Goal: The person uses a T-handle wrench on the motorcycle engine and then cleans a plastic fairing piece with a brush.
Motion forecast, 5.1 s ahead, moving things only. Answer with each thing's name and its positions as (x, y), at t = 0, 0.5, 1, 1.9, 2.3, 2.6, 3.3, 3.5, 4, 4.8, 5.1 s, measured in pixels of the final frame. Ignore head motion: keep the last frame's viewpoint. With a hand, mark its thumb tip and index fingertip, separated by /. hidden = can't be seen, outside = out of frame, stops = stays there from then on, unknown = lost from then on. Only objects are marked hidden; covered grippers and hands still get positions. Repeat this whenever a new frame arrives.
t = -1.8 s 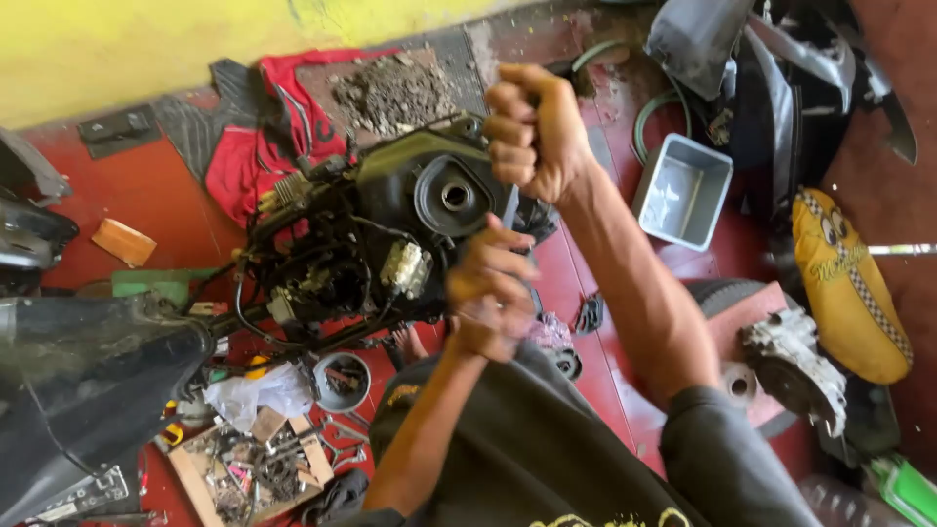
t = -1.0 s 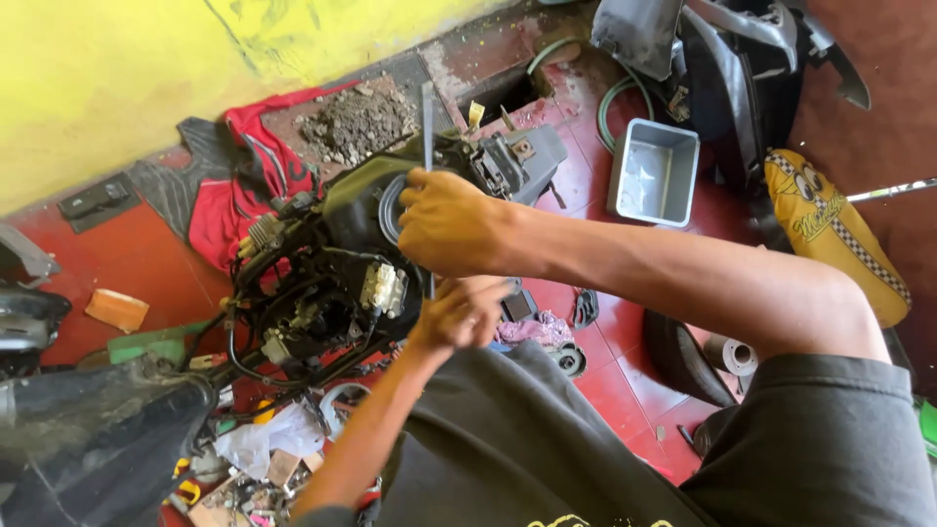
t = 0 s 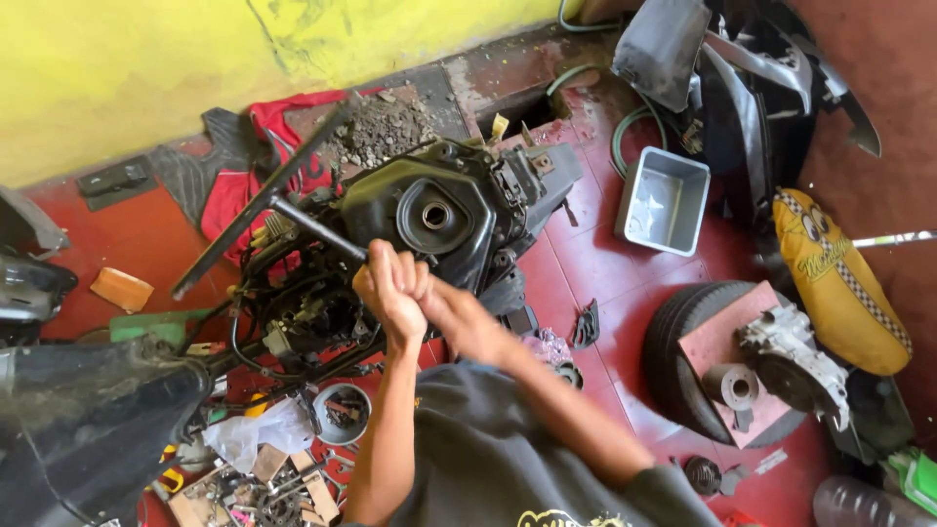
black T-handle wrench: (340, 244) (379, 194) (426, 123) (430, 116) (419, 124) (412, 136) (404, 114) (404, 121) (406, 109) (417, 133) (409, 120)
left hand: (371, 241)/(395, 287) (248, 143)/(267, 132) (411, 71)/(428, 98) (407, 60)/(419, 88) (374, 78)/(395, 103) (384, 80)/(346, 107) (377, 76)/(327, 30) (383, 110)/(389, 68) (383, 102)/(380, 49) (396, 136)/(445, 108) (393, 103)/(361, 59)
right hand: (423, 297)/(403, 293) (446, 228)/(461, 224) (434, 157)/(435, 162) (454, 155)/(462, 155) (441, 160)/(442, 163) (445, 161)/(440, 159) (431, 152)/(430, 152) (426, 160)/(433, 152) (430, 150)/(431, 149) (433, 155)/(432, 144) (427, 158)/(423, 154)

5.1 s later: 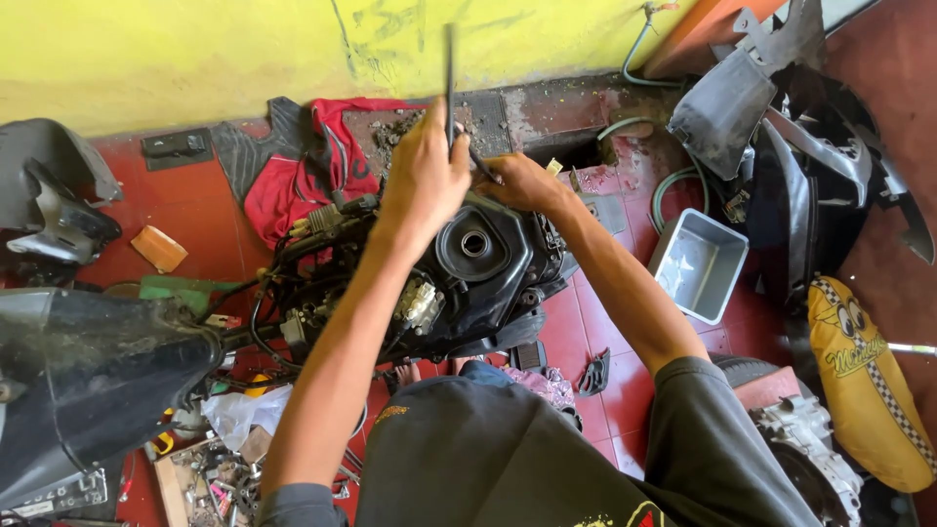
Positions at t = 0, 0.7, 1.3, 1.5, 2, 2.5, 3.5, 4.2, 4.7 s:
black T-handle wrench: (471, 154) (462, 174) (486, 137) (481, 150) (450, 184) (455, 175) (458, 143) (449, 170) (467, 166)
left hand: (463, 140)/(442, 94) (479, 213)/(448, 239) (505, 86)/(466, 133) (431, 150)/(484, 117) (472, 192)/(440, 204) (457, 141)/(391, 126) (403, 265)/(397, 282) stops
right hand: (478, 189)/(475, 184) (478, 198)/(487, 190) (482, 181)/(487, 181) (487, 193)/(490, 187) (470, 210)/(478, 197) (471, 197)/(485, 191) (474, 188)/(491, 182) (468, 198)/(482, 183) (480, 201)/(490, 196)

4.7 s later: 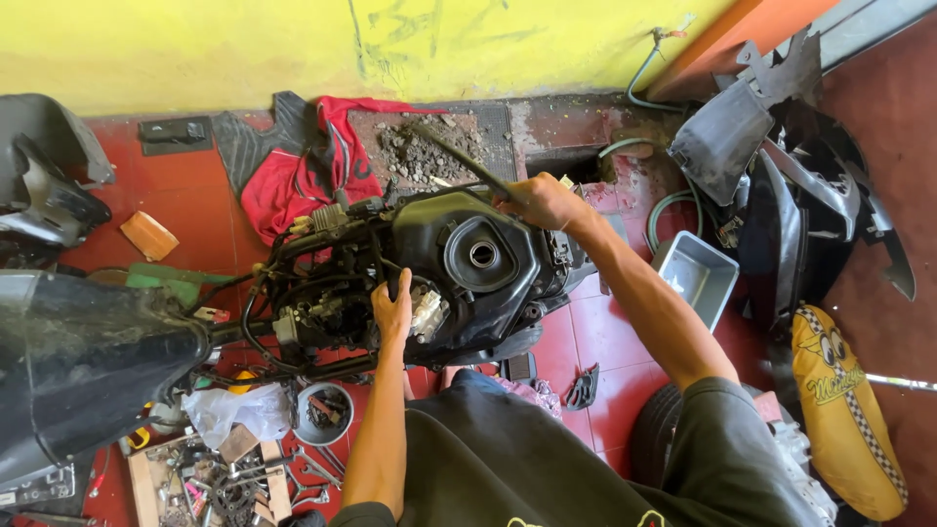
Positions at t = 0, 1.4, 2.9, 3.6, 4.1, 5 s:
black T-handle wrench: (483, 176) (503, 171) (488, 205) (510, 176) (513, 151) (503, 142)
left hand: (407, 273)/(395, 285) (485, 117)/(471, 66) (567, 238)/(553, 231) (493, 179)/(523, 161) (539, 190)/(538, 191) (521, 152)/(527, 158)
right hand: (494, 211)/(504, 206) (511, 205)/(508, 210) (494, 223)/(495, 215) (518, 220)/(477, 156) (523, 196)/(510, 173) (481, 123)/(507, 110)

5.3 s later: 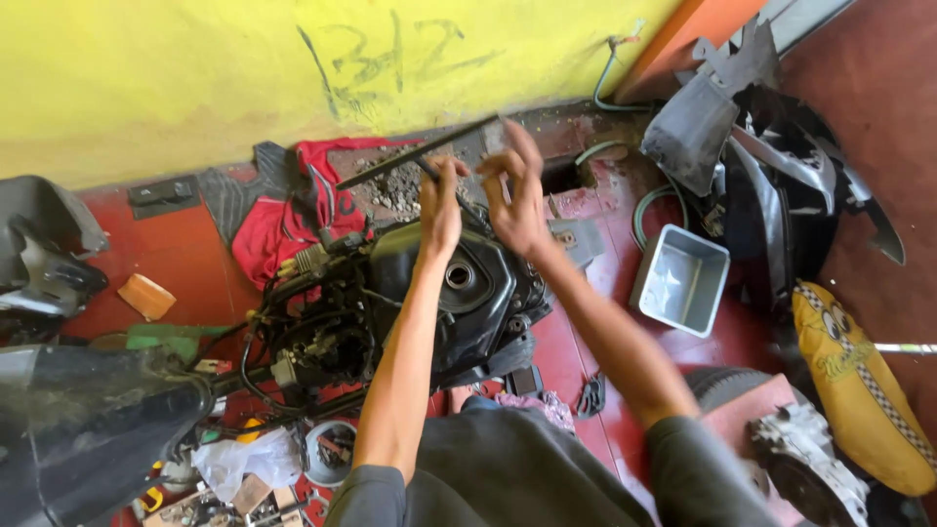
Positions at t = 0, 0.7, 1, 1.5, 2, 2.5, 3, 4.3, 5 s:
black T-handle wrench: (430, 171) (428, 205) (422, 204) (424, 230) (450, 214) (449, 206) (478, 206) (433, 217) (448, 205)
left hand: (450, 159)/(466, 174) (428, 135)/(419, 184) (422, 208)/(392, 212) (412, 238)/(406, 233) (450, 211)/(425, 213) (417, 171)/(342, 149) (447, 205)/(457, 201) (434, 224)/(409, 194) (433, 193)/(427, 171)
right hand: (489, 168)/(481, 148) (441, 220)/(455, 224) (436, 212)/(452, 224) (441, 216)/(453, 238) (574, 284)/(588, 273) (568, 291)/(581, 284) (569, 294)/(584, 285) (452, 236)/(442, 204) (444, 216)/(455, 180)

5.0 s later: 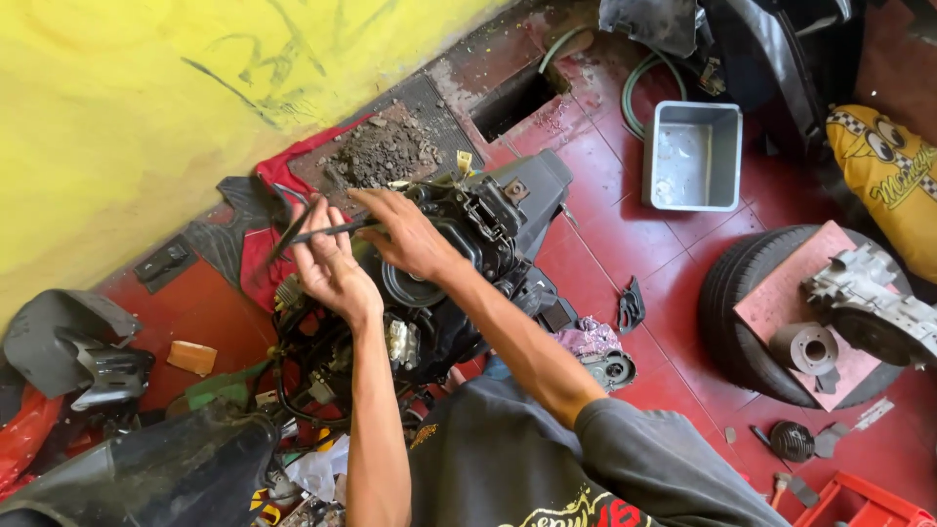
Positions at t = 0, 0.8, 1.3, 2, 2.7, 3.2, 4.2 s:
black T-handle wrench: (348, 227) (371, 222) (362, 229) (357, 229) (277, 485) outside (419, 502)
left hand: (314, 231)/(302, 208) (347, 220)/(352, 214) (286, 278)/(295, 216) (323, 231)/(286, 223) outside outside (378, 520)/(389, 514)
right hand: (357, 234)/(350, 194) (381, 221)/(373, 216) (379, 233)/(381, 219) (367, 228)/(379, 230) (434, 218)/(429, 193) (449, 201)/(441, 200) (419, 459)/(447, 464)

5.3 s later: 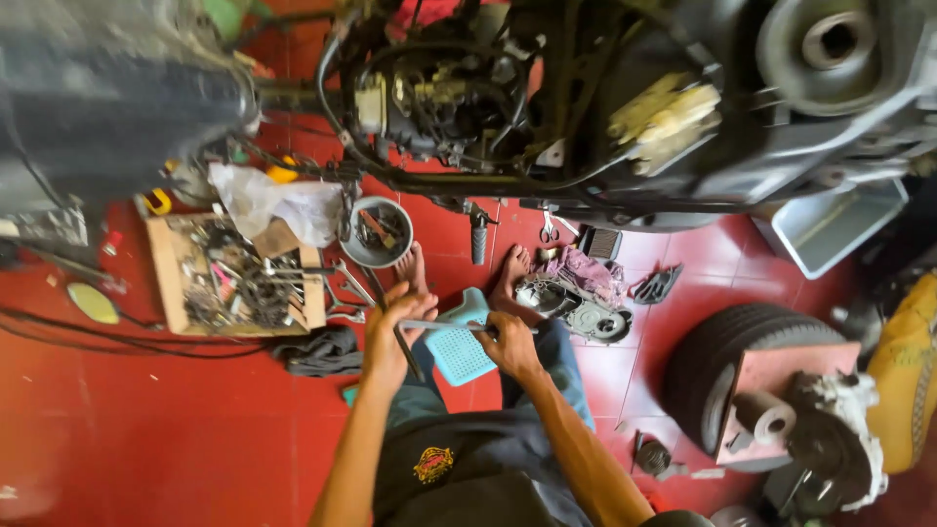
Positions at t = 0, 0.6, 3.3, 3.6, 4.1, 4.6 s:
black T-handle wrench: (436, 325) (454, 245) (469, 217) (465, 233) stops
left hand: (413, 301)/(408, 287) (439, 232)/(428, 231) (481, 219)/(478, 211) (471, 225)/(468, 224) (383, 248)/(377, 245) (410, 255)/(402, 233)
right hand: (472, 331)/(489, 336) (483, 250)/(477, 246) (480, 393)/(475, 385) (499, 246)/(494, 242) (383, 241)/(380, 232) (401, 265)/(411, 259)

